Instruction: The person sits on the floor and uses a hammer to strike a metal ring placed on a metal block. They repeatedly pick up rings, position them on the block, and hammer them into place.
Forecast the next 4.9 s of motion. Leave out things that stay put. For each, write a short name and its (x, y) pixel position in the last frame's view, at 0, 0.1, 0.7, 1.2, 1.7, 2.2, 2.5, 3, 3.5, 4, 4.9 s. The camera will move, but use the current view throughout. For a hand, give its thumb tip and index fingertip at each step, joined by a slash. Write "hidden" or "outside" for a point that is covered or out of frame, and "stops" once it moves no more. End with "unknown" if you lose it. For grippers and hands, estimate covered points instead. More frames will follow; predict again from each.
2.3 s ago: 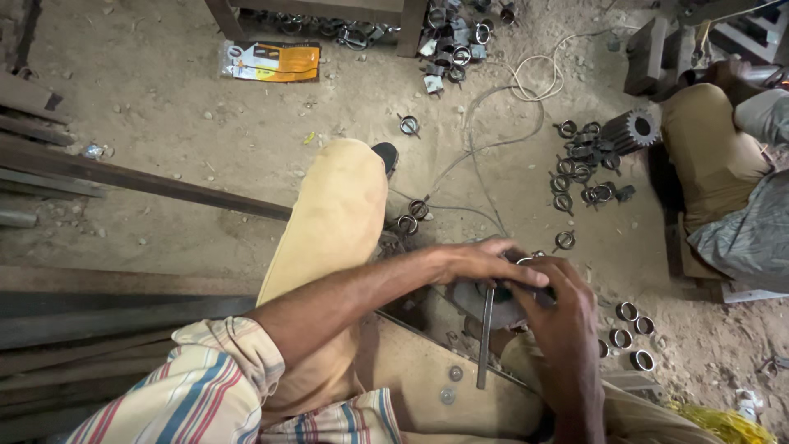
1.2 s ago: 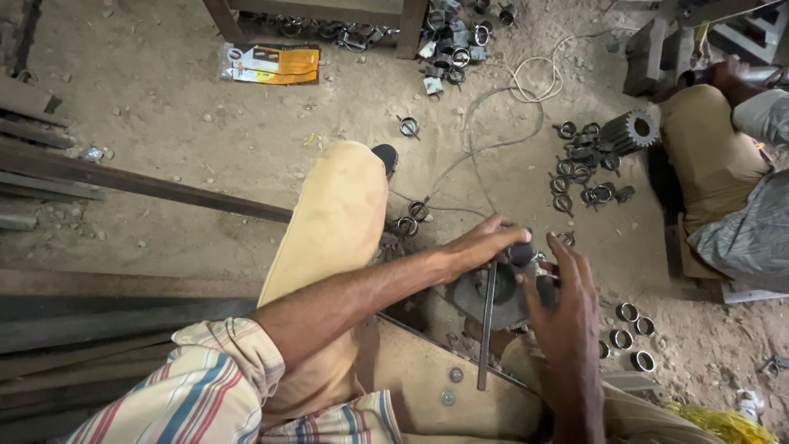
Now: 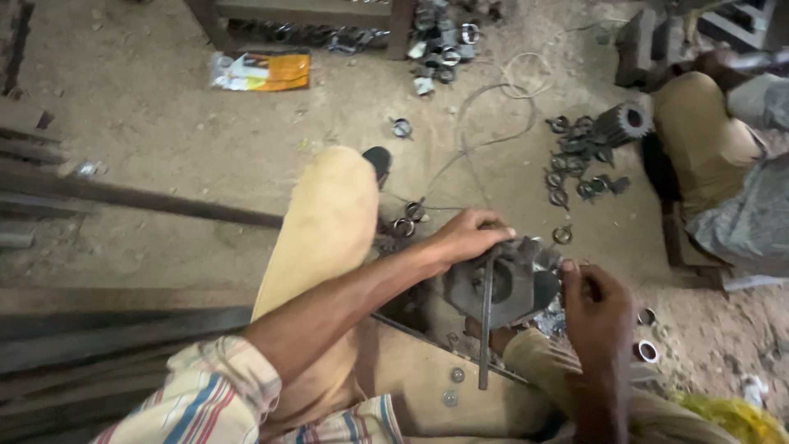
right hand: (569, 266)/(566, 278) (565, 266)/(563, 272) (563, 275)/(567, 265) (563, 270)/(559, 275) (555, 280)/(563, 274) (563, 272)/(559, 276) (557, 279)/(563, 276) (562, 277)/(564, 278) (563, 275)/(563, 275) (560, 278)/(563, 277) (555, 281)/(558, 280)

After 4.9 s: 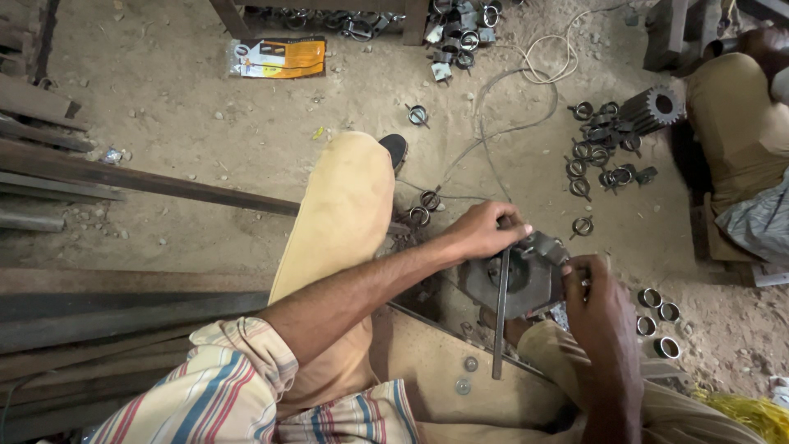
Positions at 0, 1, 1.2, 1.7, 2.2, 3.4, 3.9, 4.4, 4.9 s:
left hand: (528, 233)/(516, 234) (523, 239)/(520, 233) (527, 236)/(514, 241) (519, 240)/(520, 235) (528, 232)/(512, 240) (517, 246)/(520, 236) (527, 238)/(517, 238) (520, 244)/(524, 235) (529, 235)/(518, 233)

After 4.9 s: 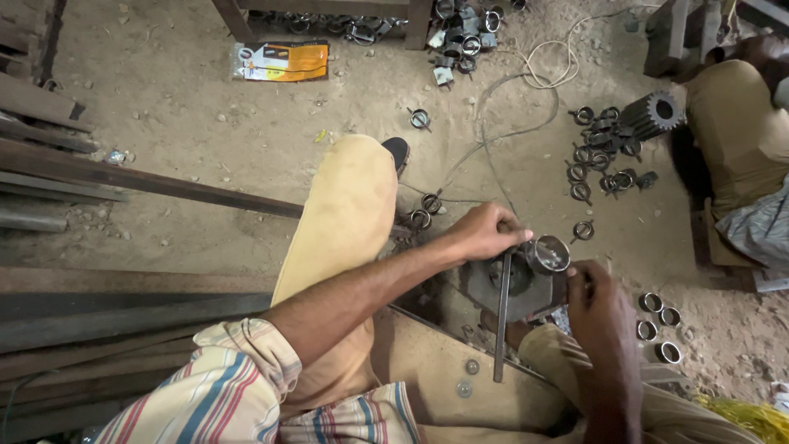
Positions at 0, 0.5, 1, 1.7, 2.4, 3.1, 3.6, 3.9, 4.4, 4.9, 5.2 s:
metal ring with cross pin: (550, 254) (543, 250) (542, 254) (545, 250) (549, 253) (530, 247) (499, 211) (494, 206) (480, 224) (492, 220) (504, 230)
hammer with metal handle: (502, 311) (502, 311) (502, 311) (502, 311) (502, 311) (502, 311) (501, 304) (551, 258) (541, 251) (559, 243) (564, 242)
left hand: (530, 238)/(519, 236) (530, 225)/(512, 235) (525, 240)/(521, 232) (530, 228)/(521, 236) (528, 241)/(520, 236) (523, 268)/(539, 228) (513, 229)/(503, 196) (508, 221)/(494, 182) (491, 245)/(492, 206) (501, 239)/(495, 205) (512, 249)/(507, 210)
right hand: (574, 271)/(571, 274) (559, 274)/(550, 276) (554, 282)/(557, 275) (573, 266)/(562, 278) (570, 270)/(572, 269) (553, 258)/(560, 249) (495, 276)/(511, 279) (542, 249)/(546, 247) (536, 262)/(547, 230) (549, 253)/(561, 225) (550, 251)/(562, 229)

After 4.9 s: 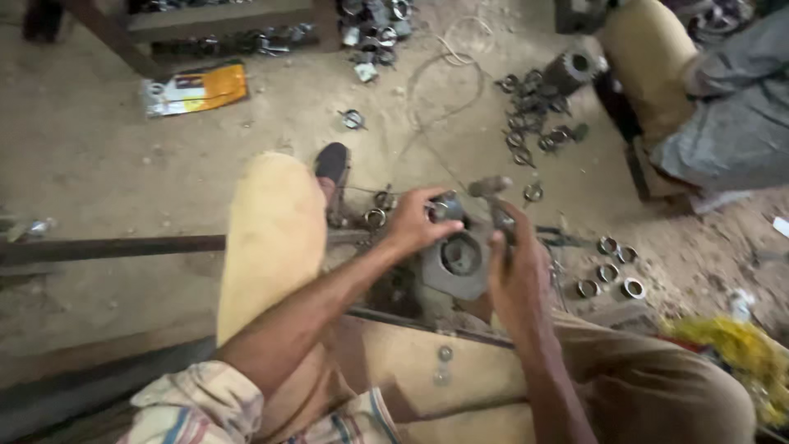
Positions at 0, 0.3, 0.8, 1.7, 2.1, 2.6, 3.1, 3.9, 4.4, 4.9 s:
metal ring with cross pin: (445, 210) (459, 217) (446, 222) (459, 218) stops
hammer with metal handle: (501, 222) (504, 221) (496, 231) (486, 229) stops
left hand: (457, 227)/(446, 195) (469, 234)/(457, 197) (458, 244)/(453, 206) (468, 242)/(466, 205) (470, 240)/(467, 203) (468, 237)/(466, 201) stops
right hand: (496, 233)/(502, 204) (496, 231)/(502, 207) (498, 245)/(494, 222) (491, 240)/(493, 215) (495, 242)/(496, 217) (495, 241)/(495, 216) (497, 245)/(497, 219) stops

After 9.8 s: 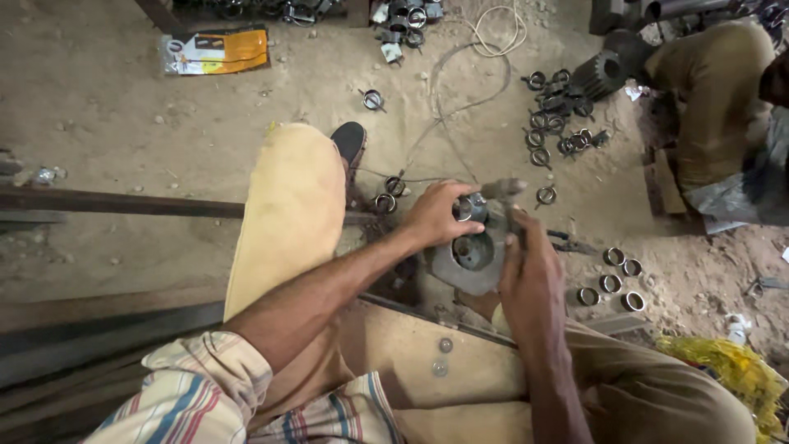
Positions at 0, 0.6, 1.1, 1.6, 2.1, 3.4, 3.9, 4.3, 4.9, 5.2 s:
metal ring with cross pin: (469, 210) (455, 198) (468, 199) (466, 204) (467, 206) (465, 208) (471, 207) (487, 223) (527, 226) (519, 222)
hammer with metal handle: (514, 224) (522, 262) (562, 249) (585, 240) (582, 231) (582, 227) hidden hidden hidden hidden
left hand: (481, 232)/(480, 191) (471, 216)/(461, 174) (477, 218)/(470, 175) (469, 225)/(471, 181) (470, 227)/(473, 182) (469, 228)/(467, 186) (476, 227)/(471, 185) (492, 245)/(497, 197) (492, 227)/(500, 212) (491, 212)/(488, 209)
right hand: (510, 238)/(514, 213) (542, 242)/(536, 252) (570, 239)/(570, 244) (593, 229)/(594, 234) (593, 225)/(590, 235) (593, 211)/(592, 209) (576, 174)/(569, 169) (512, 240)/(517, 218) (559, 232)/(562, 226) (554, 230)/(548, 243)

